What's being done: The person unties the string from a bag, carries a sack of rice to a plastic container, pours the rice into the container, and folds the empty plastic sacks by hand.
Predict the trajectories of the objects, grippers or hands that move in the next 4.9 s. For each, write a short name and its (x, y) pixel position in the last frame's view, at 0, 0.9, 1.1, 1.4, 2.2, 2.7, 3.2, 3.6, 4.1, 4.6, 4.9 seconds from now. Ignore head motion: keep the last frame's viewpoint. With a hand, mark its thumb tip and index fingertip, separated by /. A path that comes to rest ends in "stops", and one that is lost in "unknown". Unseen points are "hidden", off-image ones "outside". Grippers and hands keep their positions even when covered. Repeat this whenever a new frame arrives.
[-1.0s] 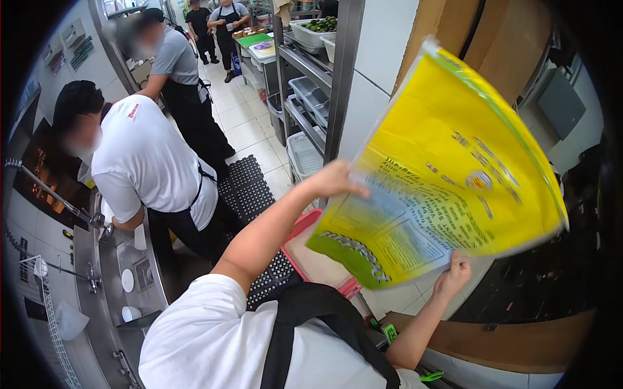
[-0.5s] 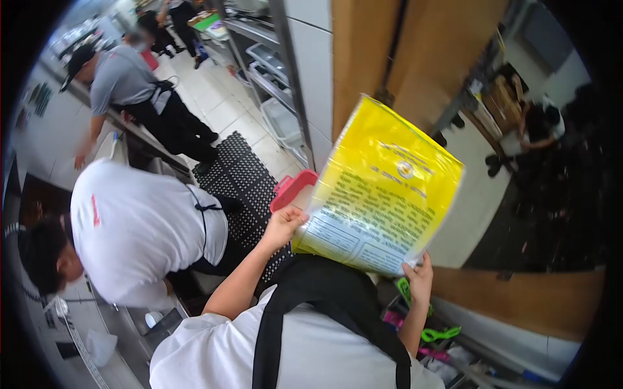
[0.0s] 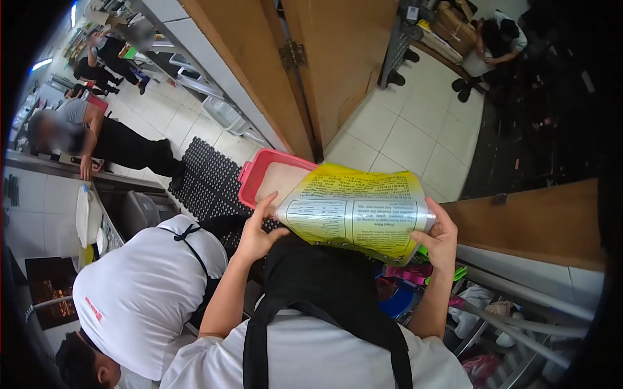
yellow and green plastic rice sack: (355, 209) (305, 200) (329, 194) (323, 214) (311, 255) (264, 275) (260, 197) (259, 219) (274, 219) (288, 256) (271, 282)
left hand: (286, 226)/(275, 195) (214, 120)/(216, 104) (281, 167)/(285, 143) (276, 186)/(283, 172) (254, 220)/(252, 222) (225, 245)/(237, 224) (229, 180)/(233, 161) (237, 220)/(245, 202) (248, 223)/(256, 210) (263, 251)/(272, 242) (247, 283)/(255, 267)
right hand: (415, 226)/(425, 201) (410, 184)/(411, 169) (413, 178)/(408, 171) (388, 211)/(387, 198) (385, 230)/(372, 235) (279, 321)/(262, 259) (284, 215)/(286, 188) (287, 213)/(284, 202) (296, 217)/(291, 204) (307, 173)/(259, 206) (267, 307)/(244, 270)

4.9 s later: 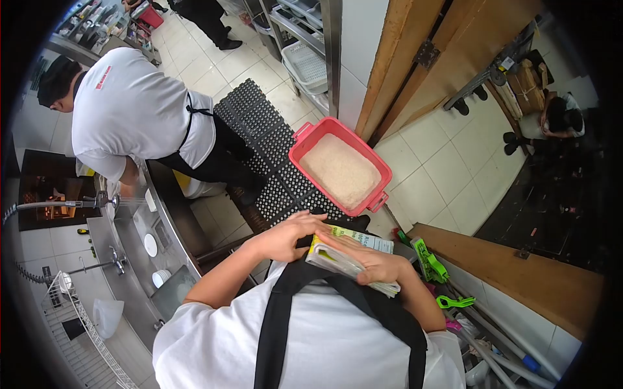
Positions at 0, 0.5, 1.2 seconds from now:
yellow and green plastic rice sack: (350, 257) (376, 189) (370, 257)
left hand: (310, 249)/(329, 236) (348, 184)/(355, 174) (365, 227)/(368, 233)
right hand: (361, 284)/(324, 236) (398, 203)/(398, 181) (365, 289)/(391, 255)

